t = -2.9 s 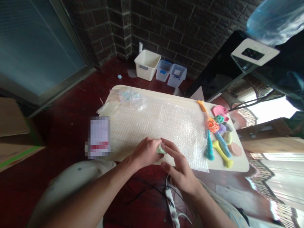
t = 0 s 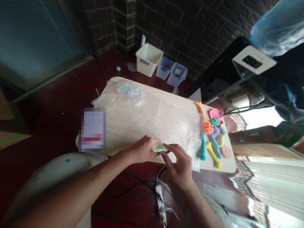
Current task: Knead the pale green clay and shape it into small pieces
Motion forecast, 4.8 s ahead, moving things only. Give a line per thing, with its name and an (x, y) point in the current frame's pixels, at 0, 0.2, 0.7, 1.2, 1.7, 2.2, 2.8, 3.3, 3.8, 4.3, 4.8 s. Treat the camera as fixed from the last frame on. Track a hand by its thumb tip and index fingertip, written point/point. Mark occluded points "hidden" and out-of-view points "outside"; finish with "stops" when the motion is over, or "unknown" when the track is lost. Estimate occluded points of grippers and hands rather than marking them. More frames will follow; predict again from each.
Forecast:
small clear plastic bag with pale green clay: (157, 148) (156, 149) (157, 148) (153, 138) (160, 149) (163, 144) (161, 141) (148, 129) (149, 134) (145, 130) (142, 131)
pale green clay piece: hidden hidden hidden (159, 134) (168, 145) (171, 141) (172, 143) (195, 135) (218, 127) hidden (195, 143)
left hand: (161, 153)/(159, 154) (159, 154)/(157, 155) (157, 155)/(155, 152) (161, 138)/(153, 147) (170, 158)/(164, 163) (169, 145)/(162, 156) (163, 137)/(159, 147) (153, 124)/(151, 132) (153, 130)/(152, 134) (146, 127)/(148, 126) (142, 133)/(147, 128)
right hand: (163, 154)/(162, 146) (161, 154)/(160, 146) (155, 155)/(159, 142) (161, 150)/(163, 137) (163, 148)/(162, 141) (173, 136)/(171, 140) (166, 144)/(165, 143) (192, 134)/(192, 131) (218, 126)/(218, 125) unknown

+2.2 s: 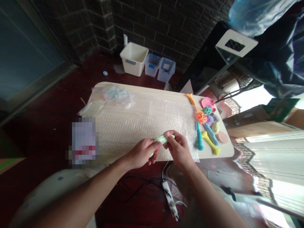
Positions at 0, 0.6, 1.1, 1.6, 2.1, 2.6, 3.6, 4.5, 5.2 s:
small clear plastic bag with pale green clay: (157, 142) (155, 140) (141, 130) (143, 135) (137, 131) (133, 134) (136, 135) (140, 128) (147, 128)
pale green clay piece: (164, 138) (166, 140) (187, 128) (206, 116) hidden (187, 135) (178, 132) (173, 128) (174, 127)
left hand: (163, 142)/(158, 154) (156, 135)/(155, 146) (144, 124)/(144, 132) (146, 130)/(145, 134) (137, 128)/(140, 127) (133, 136)/(138, 129) (137, 135)/(142, 129) (143, 126)/(142, 123) (150, 125)/(150, 122)
right hand: (166, 133)/(165, 137) (159, 141)/(159, 140) (185, 127)/(185, 124) (207, 115)/(207, 114) unknown

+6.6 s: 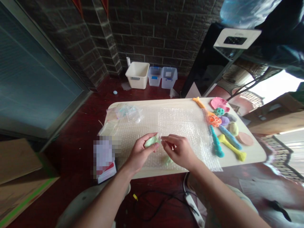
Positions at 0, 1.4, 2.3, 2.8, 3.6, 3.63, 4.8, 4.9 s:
small clear plastic bag with pale green clay: (152, 141) (153, 139) (158, 139) (163, 145) (162, 150) (162, 150) (165, 144) (165, 145)
left hand: (160, 143)/(158, 134) (151, 139)/(153, 136) (153, 134)/(153, 138) (160, 138)/(159, 141) (163, 140)/(161, 144) (162, 140)/(161, 144) (161, 138)/(164, 137) (170, 148)/(168, 136)
right hand: (163, 143)/(158, 141) (157, 137)/(160, 144) (173, 138)/(169, 136) (173, 145)/(170, 145) (168, 151)/(169, 157) (169, 150)/(169, 155) (172, 146)/(171, 147) (172, 146)/(171, 146)

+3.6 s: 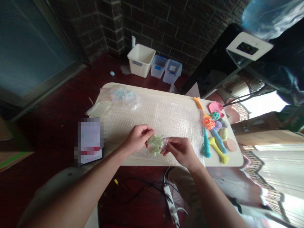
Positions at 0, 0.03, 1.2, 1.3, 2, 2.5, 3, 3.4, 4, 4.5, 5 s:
small clear plastic bag with pale green clay: (156, 142) (156, 142) (159, 136) (160, 137) (160, 138) (158, 141) (158, 138) (157, 139) (157, 138) (157, 141) (160, 140)
left hand: (158, 132)/(155, 136) (158, 131)/(155, 135) (158, 129)/(159, 129) (165, 141)/(164, 129) (161, 131)/(161, 134) (161, 132)/(163, 134) (161, 131)/(162, 137) (160, 132)/(161, 138) (160, 131)/(161, 139) (160, 131)/(160, 140) (162, 135)/(162, 142)
right hand: (163, 143)/(162, 150) (163, 143)/(162, 148) (166, 139)/(166, 140) (167, 139)/(166, 139) (168, 138)/(166, 132) (167, 142)/(164, 143) (167, 140)/(163, 133) (165, 143)/(161, 133) (167, 142)/(163, 131) (163, 150)/(160, 134) (161, 148)/(160, 136)

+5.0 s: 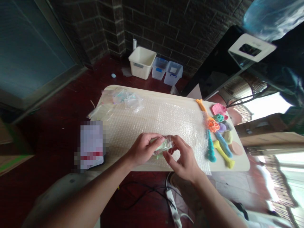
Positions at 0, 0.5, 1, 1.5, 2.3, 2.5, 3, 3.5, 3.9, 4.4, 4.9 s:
left hand: (166, 139)/(166, 146) (165, 137)/(168, 142) (166, 140)/(163, 149) (167, 142)/(168, 144) (166, 143)/(164, 145) (167, 142)/(168, 142) (167, 146)/(164, 149) (167, 148)/(165, 151) (166, 145)/(168, 142) (165, 146)/(166, 138) (165, 148)/(169, 143)
right hand: (165, 153)/(164, 140) (170, 152)/(167, 137) (167, 155)/(165, 139) (169, 154)/(167, 142) (165, 156)/(165, 143) (168, 153)/(167, 142) (166, 155)/(164, 142) (166, 157)/(166, 143) (173, 155)/(168, 142) (174, 150)/(167, 143) (173, 150)/(171, 142)

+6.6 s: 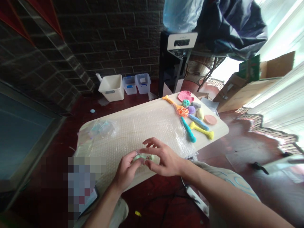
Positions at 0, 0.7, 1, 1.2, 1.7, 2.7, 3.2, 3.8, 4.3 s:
small clear plastic bag with pale green clay: (140, 157) (145, 168) (142, 187) (137, 205) outside outside outside outside outside
left hand: (144, 157)/(147, 156) (146, 171)/(151, 166) (142, 175)/(145, 168) (139, 190)/(147, 179) outside/(153, 218) outside outside outside outside
right hand: (147, 165)/(139, 156) (152, 188)/(142, 168) (155, 200)/(141, 185) (149, 223)/(133, 205) outside outside outside outside outside

